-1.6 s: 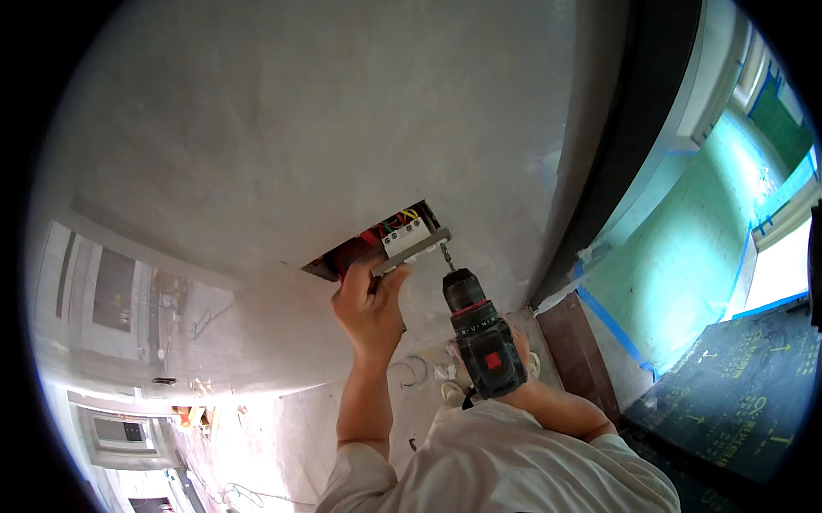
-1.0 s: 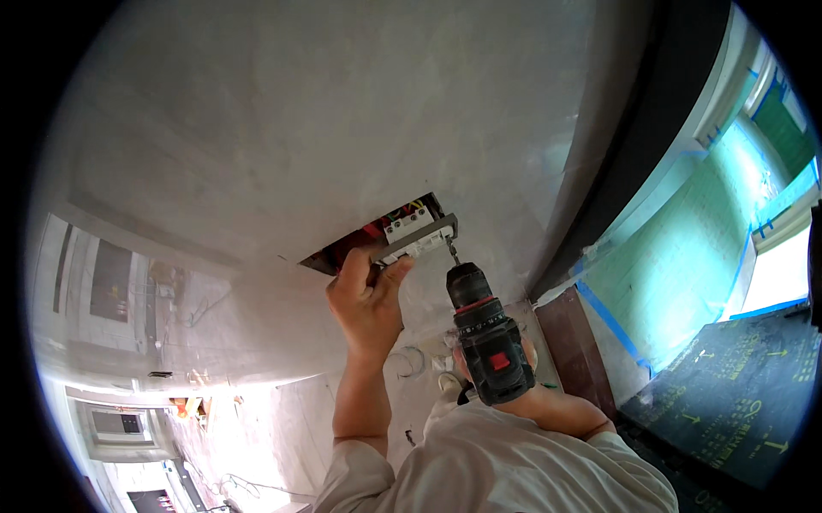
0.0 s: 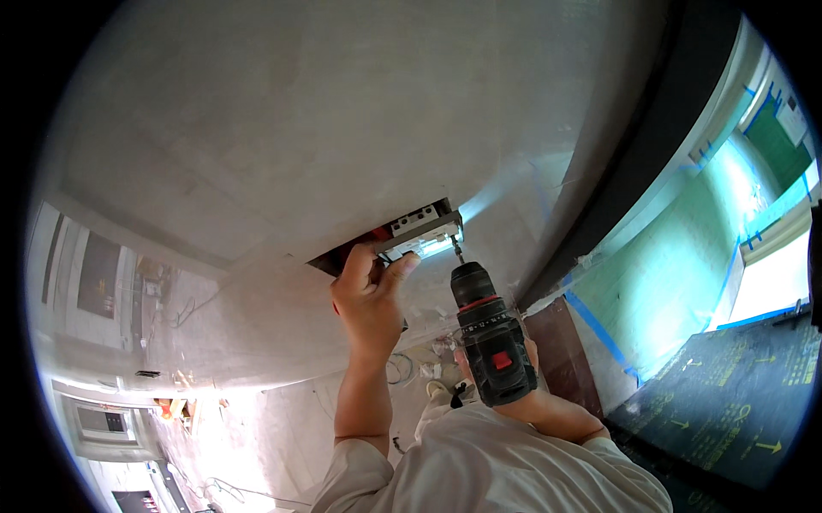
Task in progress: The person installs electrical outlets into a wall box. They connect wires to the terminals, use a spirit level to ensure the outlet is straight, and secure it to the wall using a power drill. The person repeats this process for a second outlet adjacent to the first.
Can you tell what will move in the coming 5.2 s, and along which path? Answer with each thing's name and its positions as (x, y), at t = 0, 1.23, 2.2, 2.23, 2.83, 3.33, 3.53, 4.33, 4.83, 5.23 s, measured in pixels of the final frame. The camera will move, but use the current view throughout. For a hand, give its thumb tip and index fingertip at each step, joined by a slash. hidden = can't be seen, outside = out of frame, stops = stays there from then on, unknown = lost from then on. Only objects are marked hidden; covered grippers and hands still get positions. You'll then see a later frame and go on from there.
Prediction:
black and red cordless drill: (492, 341) (480, 345) (453, 357) (449, 357) (441, 356) (439, 353) (439, 352) (436, 345) stops
left hand: (409, 256)/(392, 252) (405, 269)/(394, 261) (398, 261)/(386, 259) (396, 261)/(384, 258) (388, 251)/(383, 247) (385, 250)/(384, 247) (386, 251)/(385, 246) (443, 371)/(419, 343) (388, 252)/(373, 236) (386, 236)/(377, 236)
right hand: (458, 370)/(471, 320) (440, 378)/(443, 339) (434, 390)/(452, 319) (432, 390)/(450, 317) (420, 383)/(436, 333) (416, 384)/(439, 315) (416, 376)/(435, 328) (415, 371)/(439, 304) stops

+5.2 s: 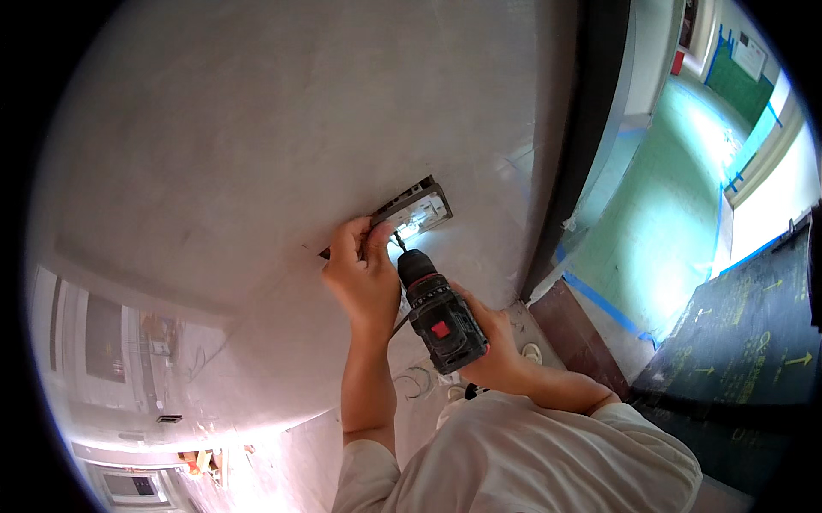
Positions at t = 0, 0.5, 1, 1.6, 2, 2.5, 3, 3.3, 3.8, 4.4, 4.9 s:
black and red cordless drill: (442, 315) (488, 310) (485, 294) (497, 289) (481, 298) (495, 291) (498, 289) (499, 281) (498, 281) (465, 313) (468, 307)
left hand: (382, 223)/(373, 225) (396, 231)/(373, 231) (408, 228)/(380, 234) (407, 228)/(378, 234) (403, 227)/(381, 230) (403, 222)/(386, 233) (385, 219)/(382, 250) (389, 221)/(382, 252) (386, 217)/(381, 248) (383, 236)/(376, 234) (386, 236)/(379, 234)
right hand: (432, 351)/(443, 278) (472, 331)/(478, 285) (467, 321)/(473, 277) (462, 328)/(464, 290) (465, 326)/(473, 267) (474, 325)/(476, 261) (473, 327)/(474, 269) (476, 319)/(475, 277) (473, 314)/(475, 279) (450, 338)/(451, 300) (449, 340)/(447, 277)

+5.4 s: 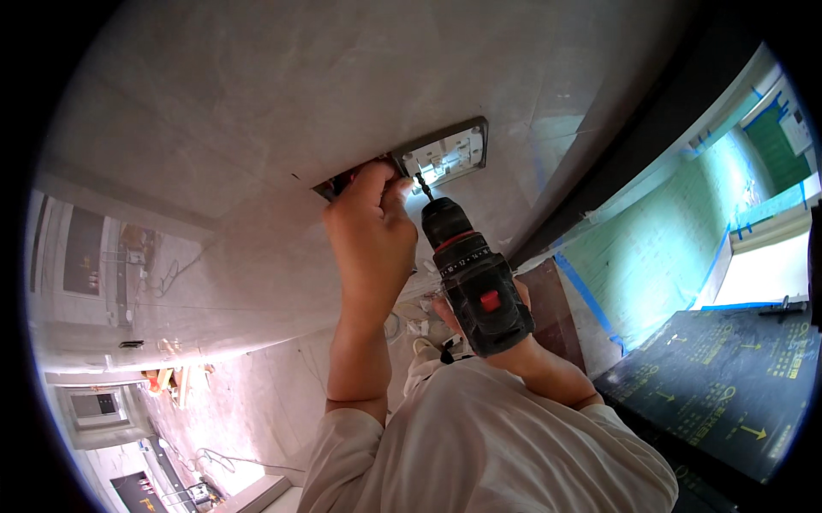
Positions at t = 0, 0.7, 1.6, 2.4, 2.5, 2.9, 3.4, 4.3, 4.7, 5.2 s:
black and red cordless drill: (479, 283) (465, 288) (559, 346) (559, 371) (560, 363) (571, 325) (566, 319) (583, 259) (577, 253) (571, 242)
silver spirit level: hidden hidden (468, 323) (459, 337) (460, 336) (484, 309) (406, 93) (415, 108) (416, 98) (415, 94)
left hand: (398, 187)/(393, 184) (398, 185)/(393, 181) (436, 356)/(432, 354) (458, 346)/(459, 341) (467, 348)/(459, 331) (454, 359)/(454, 325) (389, 125)/(419, 68) (381, 168)/(397, 131) (394, 176)/(405, 121) (386, 171)/(409, 119)
right hand: (450, 314)/(452, 256) (433, 322)/(450, 251) (534, 354)/(545, 343) (534, 379)/(547, 369) (534, 372)/(547, 361) (539, 334)/(549, 318) (526, 336)/(532, 311) (539, 283)/(545, 236) (540, 278)/(540, 233) (535, 273)/(528, 227)

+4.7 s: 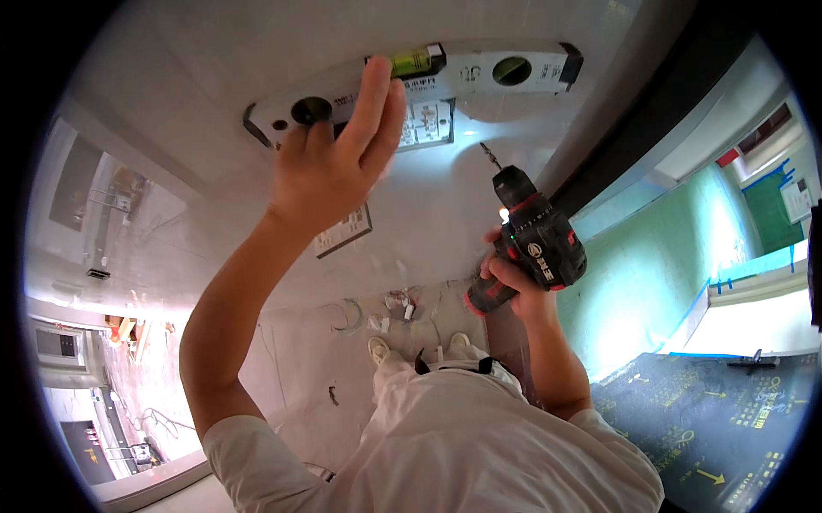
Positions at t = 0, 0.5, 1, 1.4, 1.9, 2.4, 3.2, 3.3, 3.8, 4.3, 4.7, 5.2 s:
black and red cordless drill: (533, 239) (528, 227) (471, 326) (366, 469) (352, 422) stops
left hand: (369, 141)/(385, 85) (363, 136)/(388, 82) (377, 138)/(394, 82) (318, 137)/(378, 80) (340, 126)/(370, 65) (358, 122)/(373, 66) (336, 133)/(375, 68) (337, 131)/(375, 67) (346, 118)/(373, 66) (364, 143)/(374, 63) (350, 125)/(365, 65) (383, 143)/(378, 62)
right hand: (496, 267)/(503, 224) (491, 262)/(493, 217) (462, 366)/(440, 334) (389, 449)/(362, 450) (383, 352)/(366, 325) (370, 137)/(459, 112) (408, 157)/(458, 111) (414, 154)/(457, 110) (417, 151)/(458, 102) (396, 154)/(460, 102) stops

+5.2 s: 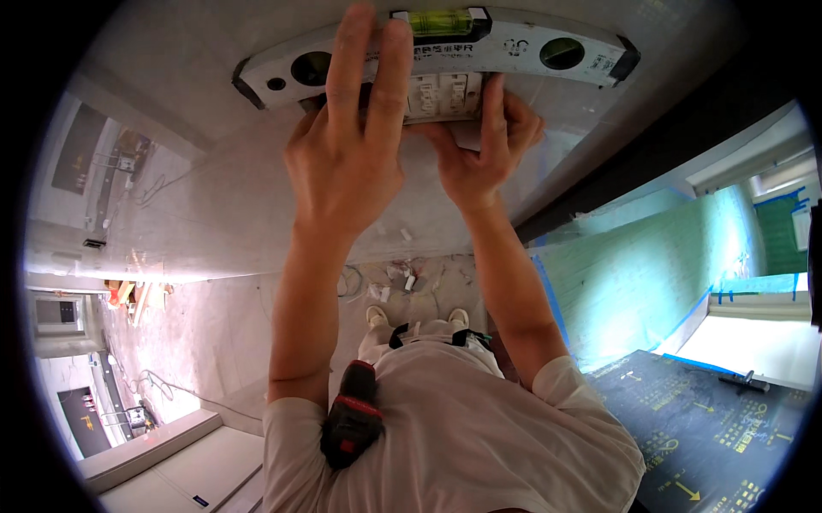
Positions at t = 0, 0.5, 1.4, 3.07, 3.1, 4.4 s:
left hand: (399, 114)/(401, 21) (366, 97)/(400, 30) (374, 94)/(409, 26) (383, 97)/(420, 31) (383, 96)/(421, 30) (380, 96)/(410, 23)
right hand: (417, 123)/(493, 77) (417, 122)/(492, 90) (411, 124)/(491, 89) (441, 119)/(491, 84) (441, 119)/(490, 84) (443, 99)/(498, 17)

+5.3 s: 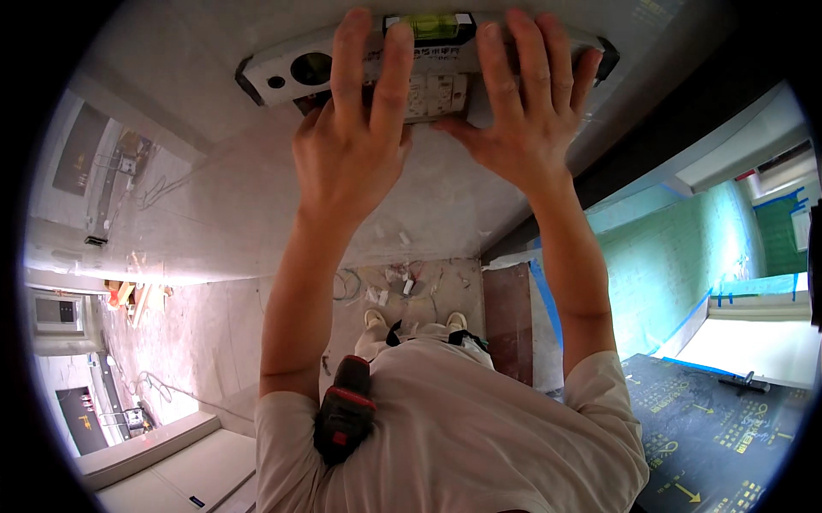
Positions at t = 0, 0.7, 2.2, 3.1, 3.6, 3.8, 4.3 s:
black and red cordless drill: (344, 412) (344, 412) (369, 420) (507, 197) (515, 188) (517, 195) (507, 218)
left hand: (394, 117)/(409, 28) (391, 101)/(405, 25) (387, 103)/(390, 19) (404, 119)/(397, 30) (399, 116)/(402, 25) stops
right hand: (436, 105)/(481, 28) (433, 108)/(474, 31) (388, 411)/(348, 407) (464, 213)/(465, 133) (475, 200)/(476, 153) (477, 203)/(486, 158) (480, 226)/(486, 190)

